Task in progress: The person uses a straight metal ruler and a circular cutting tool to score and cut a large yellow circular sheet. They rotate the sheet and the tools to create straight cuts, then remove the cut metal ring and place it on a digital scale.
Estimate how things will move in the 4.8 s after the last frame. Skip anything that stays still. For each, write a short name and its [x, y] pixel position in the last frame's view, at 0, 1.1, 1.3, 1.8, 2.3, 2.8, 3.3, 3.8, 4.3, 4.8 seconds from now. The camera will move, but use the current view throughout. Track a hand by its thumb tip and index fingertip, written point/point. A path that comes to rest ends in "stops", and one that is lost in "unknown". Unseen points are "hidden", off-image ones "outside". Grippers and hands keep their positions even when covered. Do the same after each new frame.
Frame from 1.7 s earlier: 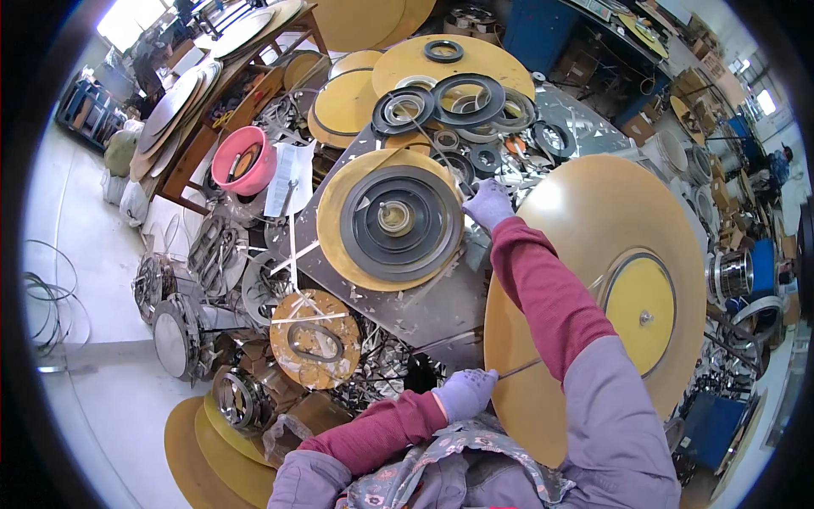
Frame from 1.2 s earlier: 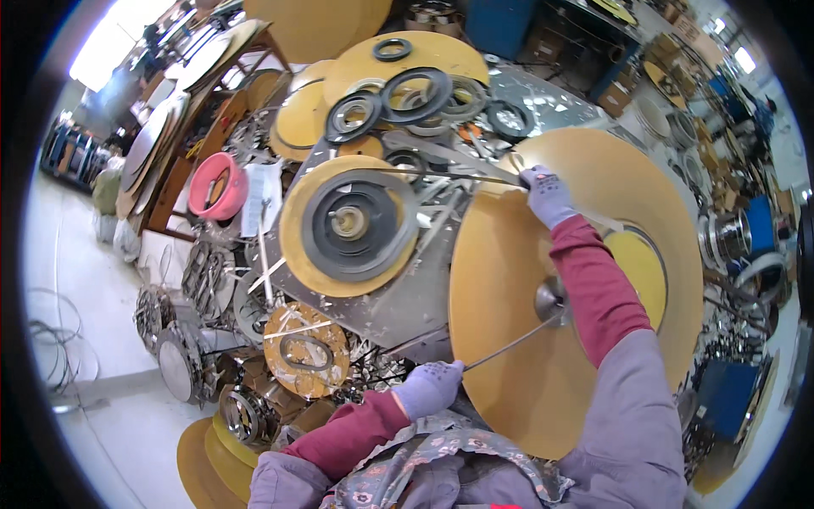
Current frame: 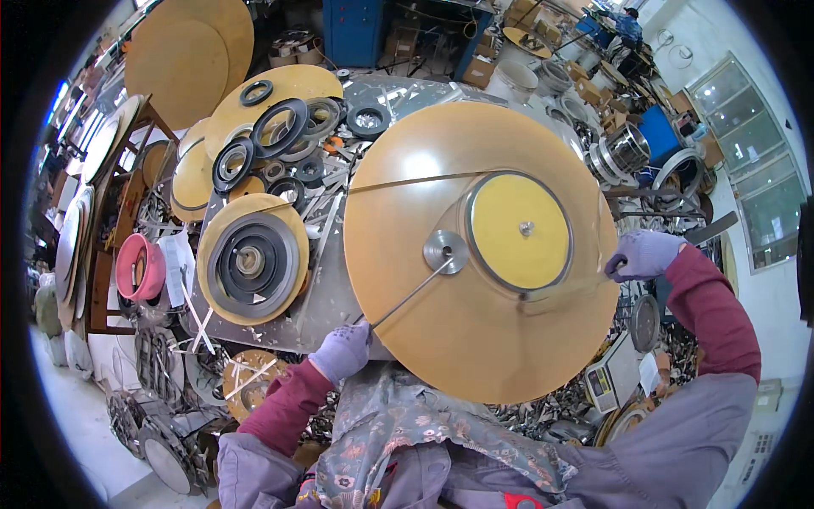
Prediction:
flat steel ruler: [687, 241] [517, 202] [512, 201] [507, 202] [505, 201] stops
thin metal rod: [410, 295] [410, 325] [407, 327] [412, 300] stops
small round silver metal disc: [445, 252] [446, 282] [441, 284] [449, 259] [446, 252] stops
left hand: [366, 341]/[365, 337] [367, 374]/[361, 369] [363, 375]/[356, 370] [372, 349]/[370, 344] [373, 344]/[373, 337] stops
right hand: [624, 276]/[620, 275] [523, 241]/[528, 232] [518, 241]/[521, 234] [512, 244]/[518, 234] stops

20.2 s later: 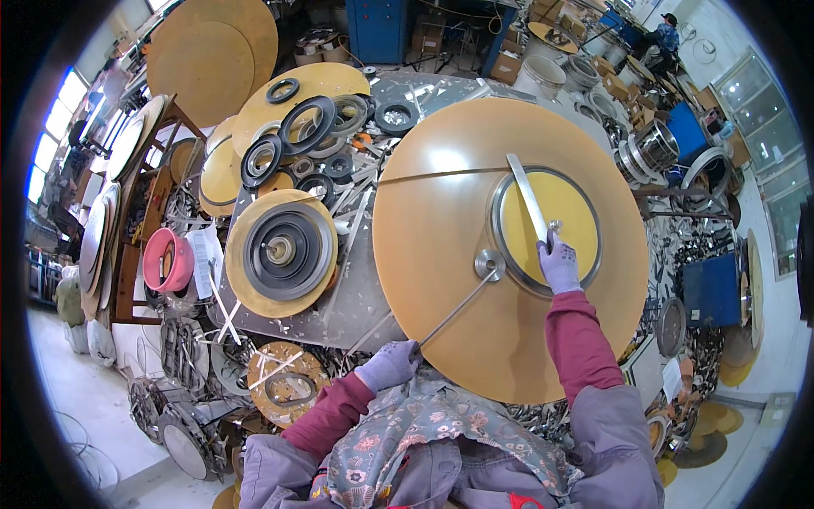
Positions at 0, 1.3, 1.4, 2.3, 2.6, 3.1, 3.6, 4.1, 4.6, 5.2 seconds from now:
thin metal rod: [457, 308] [462, 297] [466, 298] [444, 293] [450, 291] [448, 292] [451, 298] stops
small round silver metal disc: [490, 265] [478, 253] [483, 257] [473, 244] [479, 244] [478, 246] [484, 255] stops
left hand: [418, 360]/[417, 350] [435, 353]/[433, 351] [437, 355]/[434, 353] [416, 343]/[413, 339] [419, 345]/[415, 344] [414, 345]/[410, 344] [414, 348]/[411, 347] [419, 352]/[413, 346] stops
right hand: [541, 243]/[549, 238] [554, 232]/[563, 222] [555, 231]/[563, 221] [549, 237]/[553, 233] [547, 242]/[555, 233] [543, 242]/[551, 236] [540, 243]/[549, 239] [542, 245]/[550, 233] [540, 244]/[549, 240] [541, 243]/[548, 241]

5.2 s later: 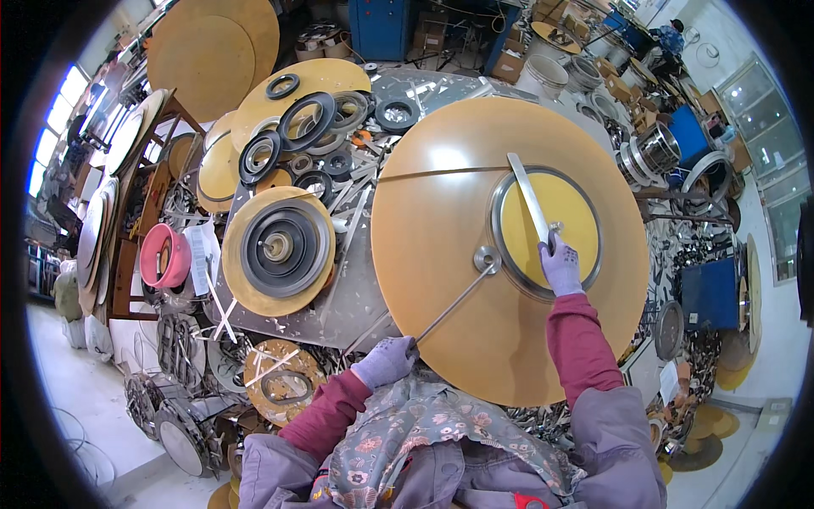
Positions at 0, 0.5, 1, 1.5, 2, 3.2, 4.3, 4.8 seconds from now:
flat steel ruler: [530, 199] [530, 198] [530, 198] [531, 198] [531, 200] [534, 199] [631, 356] [433, 162]
thin metal rod: [454, 303] [453, 302] [453, 304] [456, 309] [454, 305] [453, 303] [426, 297] [436, 293]
small round silver metal disc: [487, 260] [487, 259] [487, 259] [490, 266] [487, 260] [484, 256] [461, 250] [470, 253]
left hand: [418, 353]/[413, 348] [418, 353]/[411, 348] [418, 354]/[411, 350] [418, 359]/[416, 352] [417, 355]/[414, 348] [419, 356]/[415, 351] [394, 349]/[390, 348] [401, 348]/[401, 342]
right hand: [542, 245]/[549, 242] [542, 245]/[549, 241] [541, 245]/[549, 241] [541, 247]/[550, 244] [542, 247]/[551, 244] [542, 246]/[551, 242] [655, 314]/[654, 321] [469, 221]/[462, 213]

